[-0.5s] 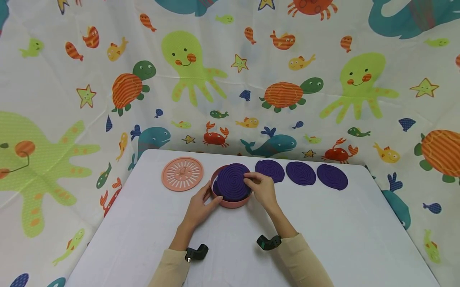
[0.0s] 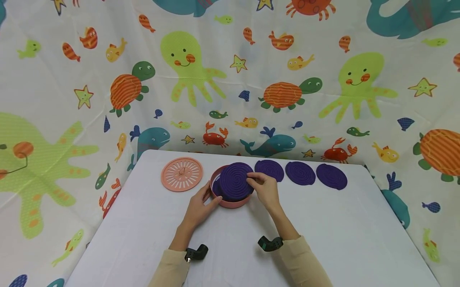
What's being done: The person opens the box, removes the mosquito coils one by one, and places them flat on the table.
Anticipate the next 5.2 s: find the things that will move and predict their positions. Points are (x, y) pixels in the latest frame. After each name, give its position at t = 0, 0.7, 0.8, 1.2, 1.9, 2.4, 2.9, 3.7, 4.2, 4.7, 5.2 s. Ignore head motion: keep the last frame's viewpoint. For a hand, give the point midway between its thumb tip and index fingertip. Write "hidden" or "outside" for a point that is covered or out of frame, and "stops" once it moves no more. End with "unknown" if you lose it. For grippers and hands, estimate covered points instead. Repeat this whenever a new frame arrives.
purple mosquito coil: (236, 180) (245, 178) (246, 178) (253, 176) (262, 176) (267, 178) (270, 182) (273, 187) (272, 190) (272, 192) (272, 194)
right hand: (244, 178) (252, 176) (254, 176) (261, 175) (269, 175) (275, 178) (279, 181) (281, 186) (280, 189) (281, 191) (280, 193)

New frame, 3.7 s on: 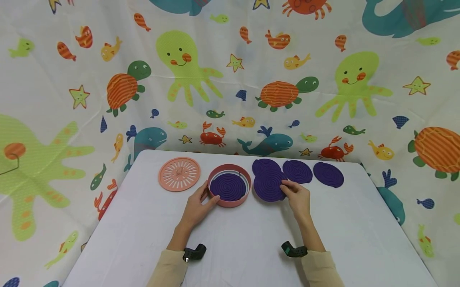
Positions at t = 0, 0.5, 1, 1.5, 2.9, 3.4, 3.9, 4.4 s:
purple mosquito coil: (270, 186) (270, 189) (270, 191) (270, 193) (271, 196) stops
right hand: (278, 185) (278, 187) (278, 190) (277, 191) (278, 197) (278, 198) (280, 197) (282, 197)

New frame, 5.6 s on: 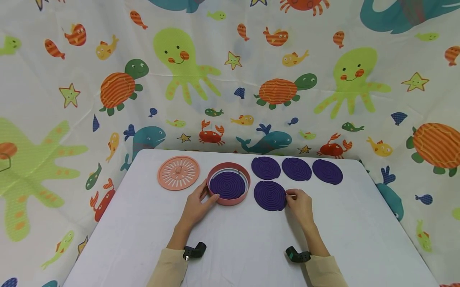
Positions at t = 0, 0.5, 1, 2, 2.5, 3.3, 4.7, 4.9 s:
right hand: (284, 195) (283, 188) (281, 184) (273, 178) (268, 177) (263, 176) (247, 174) (244, 174)

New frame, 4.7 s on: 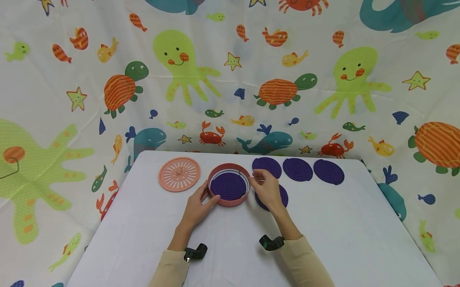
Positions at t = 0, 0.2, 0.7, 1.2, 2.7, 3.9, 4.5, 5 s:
right hand: (247, 175) (245, 175) (241, 176) (236, 176) (229, 177) stops

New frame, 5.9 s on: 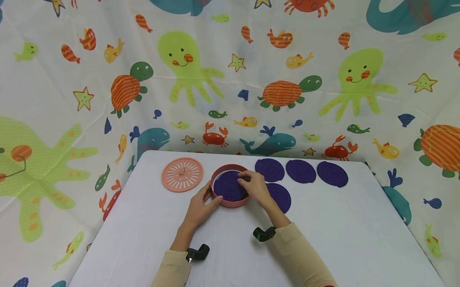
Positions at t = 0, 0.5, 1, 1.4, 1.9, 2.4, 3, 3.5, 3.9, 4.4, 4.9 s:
purple mosquito coil: (231, 186) (231, 185) (231, 185) (231, 185) (231, 184) (232, 183) (234, 183) (237, 182) (239, 181) (242, 182) (246, 182)
right hand: (233, 179) (234, 179) (234, 179) (235, 178) (236, 177) (237, 177) (240, 176) (244, 175) (246, 175) (250, 176) (255, 177)

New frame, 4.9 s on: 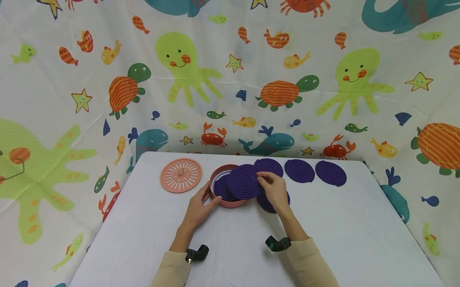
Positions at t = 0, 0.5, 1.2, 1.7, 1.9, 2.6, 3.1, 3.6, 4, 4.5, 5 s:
purple mosquito coil: (244, 182) (251, 181) (261, 182) (267, 182) (270, 182) (282, 182) (289, 182) (296, 182) (299, 183) (302, 184) (306, 187)
right hand: (254, 177) (260, 177) (270, 178) (277, 178) (280, 178) (293, 179) (300, 179) (307, 181) (311, 181) (316, 182) (317, 186)

